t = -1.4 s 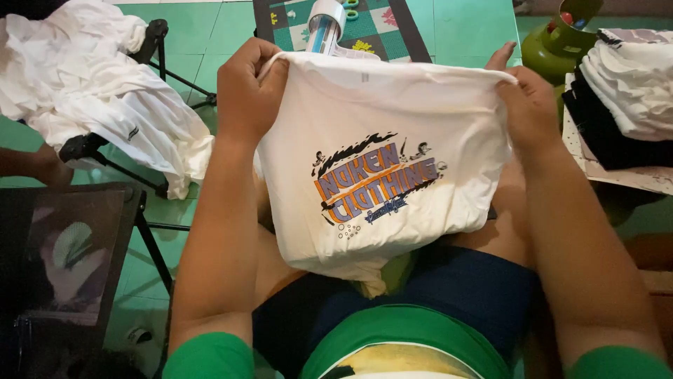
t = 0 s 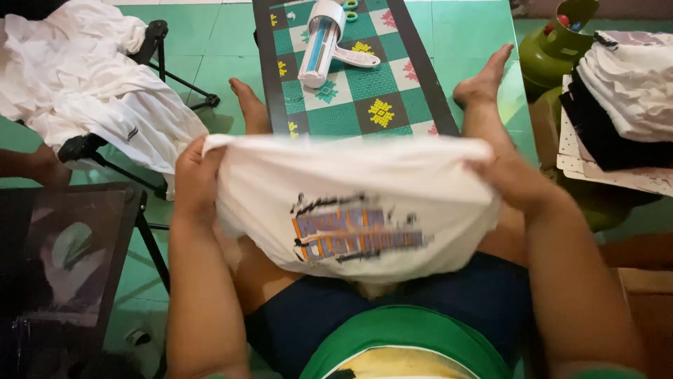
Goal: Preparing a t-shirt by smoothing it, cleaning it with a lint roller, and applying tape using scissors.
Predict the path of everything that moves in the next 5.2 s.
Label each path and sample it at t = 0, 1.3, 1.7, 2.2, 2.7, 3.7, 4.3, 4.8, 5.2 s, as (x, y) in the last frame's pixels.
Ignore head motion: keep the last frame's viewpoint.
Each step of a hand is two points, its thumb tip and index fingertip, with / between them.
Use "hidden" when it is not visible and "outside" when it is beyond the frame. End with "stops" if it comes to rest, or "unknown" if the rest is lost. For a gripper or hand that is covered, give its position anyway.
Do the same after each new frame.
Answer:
white printed t-shirt: (355, 216) (369, 168) (363, 164) stops
white and blue lint roller: (321, 51) (321, 51) (321, 51) (321, 51) (320, 40) (319, 23) (313, 26) (359, 8) (356, 15)
roll of clear tape: (327, 15) hidden hidden hidden hidden outside outside outside outside
left hand: (225, 146)/(227, 151) (259, 96)/(257, 102) (358, 160)/(353, 137) (329, 172)/(319, 143) (318, 168)/(300, 143) (321, 50)/(311, 21) outside outside (283, 0)/outside
right hand: (466, 153)/(508, 52) (461, 87)/(496, 38) (368, 157)/(361, 133) (396, 157)/(401, 125) (437, 134)/(459, 113) (354, 66)/(353, 52) (346, 59)/(343, 47) (384, 47)/(387, 29) (371, 48)/(372, 35)

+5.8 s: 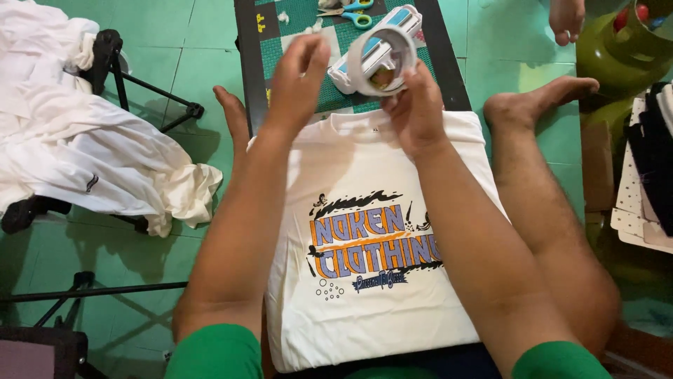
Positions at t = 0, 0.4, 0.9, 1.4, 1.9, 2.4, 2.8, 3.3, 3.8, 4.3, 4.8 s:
roll of clear tape: (382, 61) (406, 49) (413, 50) (409, 54) (412, 54) (407, 53) (424, 46) (348, 166) stops
blue and green scissors: (351, 13) (351, 13) (351, 13) (351, 13) (351, 13) (371, 26) (370, 22) outside (406, 52) (411, 67) (426, 34)
left hand: (325, 44)/(329, 40) (313, 82)/(310, 72) (332, 28)/(331, 12) (356, 31)/(362, 17) (346, 38)/(366, 14) (347, 40)/(361, 30) (353, 36)/(362, 15) outside (375, 121)/(372, 91) (371, 122)/(386, 121) (381, 109)/(379, 110)
right hand: (403, 71)/(398, 61) (431, 63)/(414, 57) (438, 64)/(418, 57) (436, 66)/(416, 56) (438, 66)/(416, 53) (434, 67)/(409, 58) (445, 64)/(417, 51) (348, 142)/(338, 139) (417, 40)/(420, 49) (413, 84)/(415, 70) (432, 58)/(424, 38)

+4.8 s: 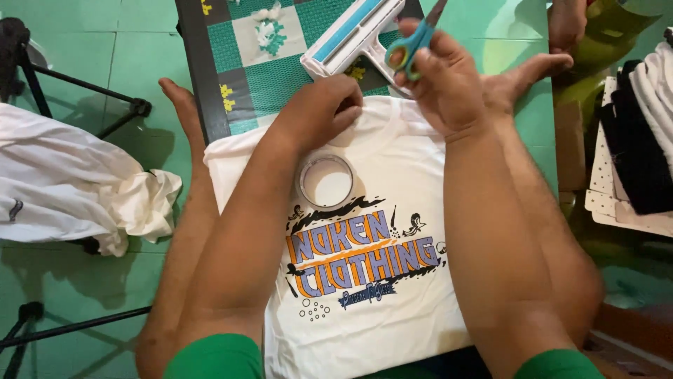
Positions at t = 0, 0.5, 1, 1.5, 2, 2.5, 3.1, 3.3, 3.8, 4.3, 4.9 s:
blue and green scissors: (417, 42) (440, 24) (403, 86) (387, 94) (396, 90) (386, 99) (375, 117) (376, 116) (368, 117) (359, 117) (363, 113)
left hand: (357, 111)/(355, 112) (348, 104)/(357, 105) (352, 109)/(355, 96) (358, 109)/(362, 103) (350, 86)/(348, 88) (351, 87)/(351, 89) (351, 84)/(349, 86) (351, 84)/(349, 86) (350, 84)/(347, 85) (354, 84)/(351, 86) (356, 80)/(358, 72)
right hand: (413, 54)/(403, 30) (496, 6)/outside (421, 93)/(412, 76) (407, 104)/(403, 81) (407, 99)/(412, 79) (403, 118)/(406, 90) (390, 139)/(399, 113) (388, 140)/(398, 113) (388, 139)/(396, 112) (380, 134)/(392, 106) (389, 127)/(395, 106)

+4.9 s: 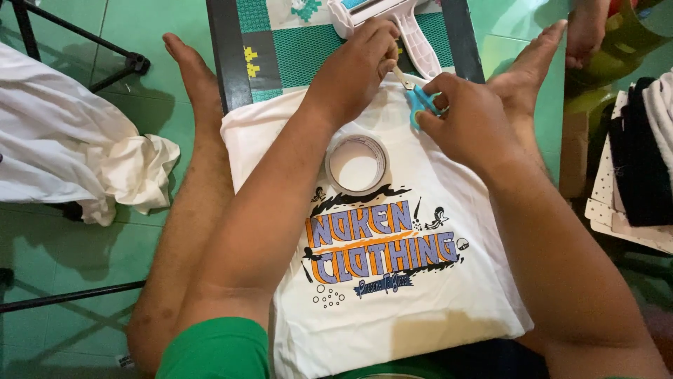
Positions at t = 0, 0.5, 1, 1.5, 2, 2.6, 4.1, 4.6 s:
blue and green scissors: (414, 95) (457, 73) (473, 68) (451, 84) (449, 72) (446, 73) (433, 79) (434, 80)
left hand: (393, 60)/(397, 52) outside (371, 24)/(367, 32) (400, 100)/(394, 82) (395, 69)/(398, 60) (345, 88)/(354, 64) (321, 97)/(329, 82) (317, 96)/(330, 83)
right hand: (420, 115)/(428, 94) (449, 96)/(454, 79) (459, 86)/(475, 68) (442, 95)/(452, 77) (431, 93)/(452, 70) (434, 96)/(452, 70) (425, 103)/(447, 70) (427, 104)/(446, 72)

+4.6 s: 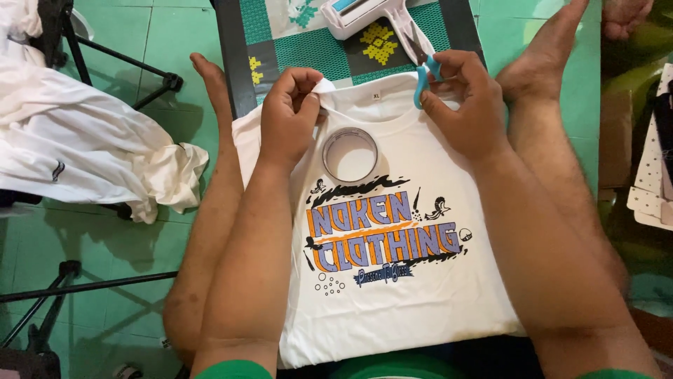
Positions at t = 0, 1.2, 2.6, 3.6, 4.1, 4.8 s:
roll of clear tape: (350, 155) (350, 155) (351, 156) (307, 229) (312, 231) (379, 343)
blue and green scissors: (425, 69) (438, 61) (431, 62) (423, 67) (419, 75) (419, 75)
left hand: (312, 95)/(322, 82) (280, 112)/(285, 108) (348, 192)/(346, 181) (279, 251)/(295, 221) (284, 257)/(303, 227) outside
right hand: (421, 94)/(435, 60) (428, 83)/(447, 55) (428, 84)/(450, 54) (438, 86)/(437, 68) (570, 25)/(520, 12) (414, 346)/(402, 311)

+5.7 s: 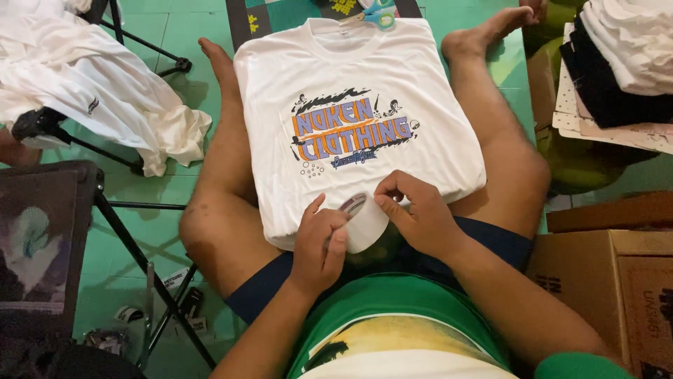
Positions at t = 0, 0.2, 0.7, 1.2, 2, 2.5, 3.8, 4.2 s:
roll of clear tape: (361, 221) (360, 224) (365, 209) (364, 206) (353, 180) (358, 184) (336, 164) (317, 113)
left hand: (341, 230)/(344, 240) (375, 239)/(352, 230) (376, 225)/(352, 219) (364, 219)/(350, 222) (360, 204)/(346, 205) (360, 210)/(362, 190) (323, 124)/(306, 87) (317, 79)/(314, 85)
right hand: (377, 194)/(377, 198) (376, 202)/(376, 206) (387, 180)/(387, 191) (402, 151)/(398, 153) (361, 126)/(365, 122) (359, 101)/(366, 93) (317, 96)/(326, 76) outside/(328, 28)

